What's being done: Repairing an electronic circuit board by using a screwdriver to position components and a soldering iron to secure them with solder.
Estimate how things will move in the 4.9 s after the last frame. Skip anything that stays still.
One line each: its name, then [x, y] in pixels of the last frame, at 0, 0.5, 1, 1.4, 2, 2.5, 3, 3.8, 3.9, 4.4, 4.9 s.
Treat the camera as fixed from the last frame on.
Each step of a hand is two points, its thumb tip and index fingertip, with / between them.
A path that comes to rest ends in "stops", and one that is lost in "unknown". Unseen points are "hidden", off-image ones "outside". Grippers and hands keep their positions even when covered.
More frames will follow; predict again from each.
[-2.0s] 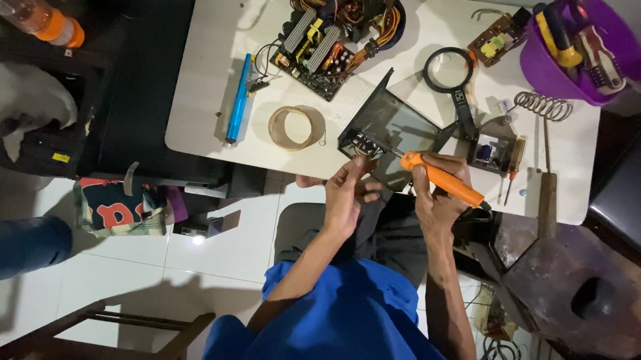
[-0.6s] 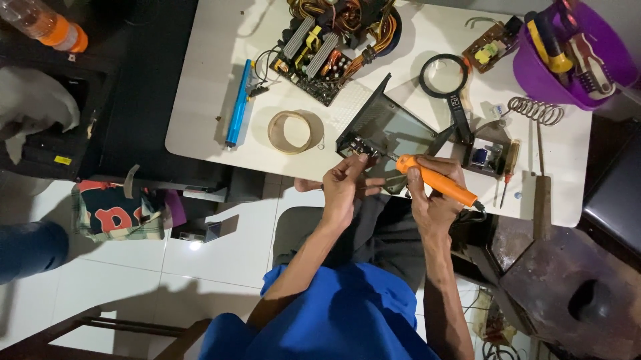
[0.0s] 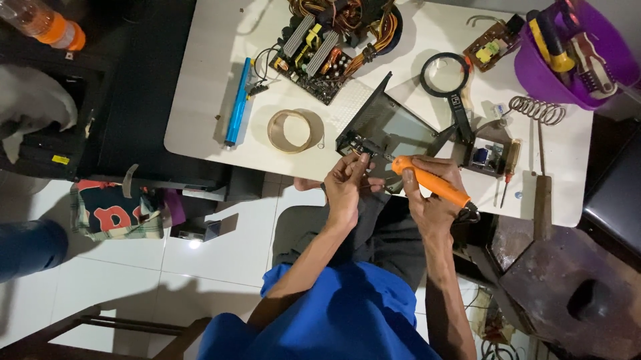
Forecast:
right hand: [404, 165]/[414, 162] [402, 163]/[410, 162] [402, 165]/[410, 162] [402, 165]/[407, 163] [402, 164]/[409, 161] [402, 164]/[409, 160] [401, 166]/[409, 159] [402, 164]/[407, 158] [401, 165]/[409, 159] [401, 164]/[408, 160] [402, 164]/[416, 176]

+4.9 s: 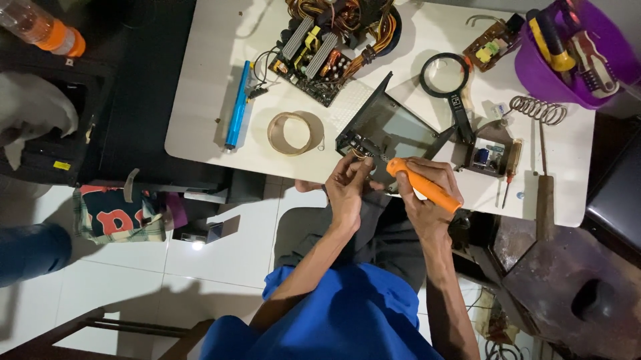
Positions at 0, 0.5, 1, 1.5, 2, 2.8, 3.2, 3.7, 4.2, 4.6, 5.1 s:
right hand: [401, 167]/[415, 179] [401, 168]/[408, 163] [403, 168]/[409, 163] [403, 167]/[409, 161] [402, 169]/[408, 163] [400, 170]/[407, 166] stops

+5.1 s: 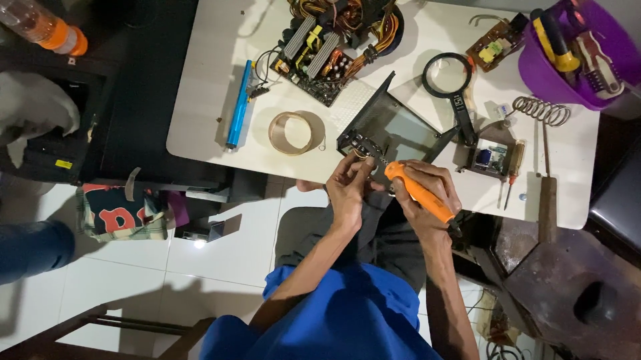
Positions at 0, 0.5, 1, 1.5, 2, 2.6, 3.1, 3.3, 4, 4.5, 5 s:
right hand: [398, 169]/[404, 169] [402, 169]/[407, 168] [403, 170]/[410, 165] [404, 170]/[408, 167] [401, 169]/[405, 166] [403, 170]/[408, 165] [406, 167]/[413, 164] [406, 165]/[413, 163] [405, 168]/[417, 160] [401, 169]/[406, 167] [403, 170]/[405, 169]

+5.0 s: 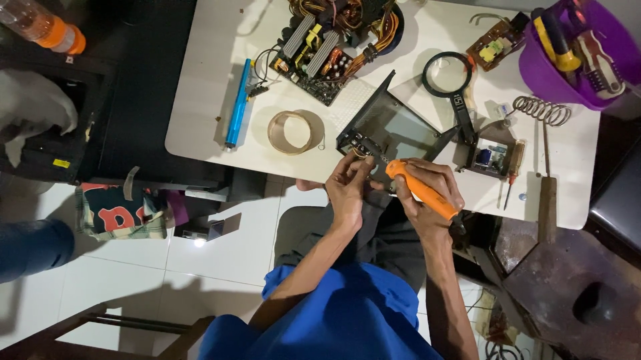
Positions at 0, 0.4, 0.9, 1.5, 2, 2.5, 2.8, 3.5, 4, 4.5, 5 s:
right hand: [402, 169]/[403, 168] [400, 169]/[406, 166] [401, 168]/[408, 166] [404, 168]/[410, 166] [404, 168]/[413, 165] stops

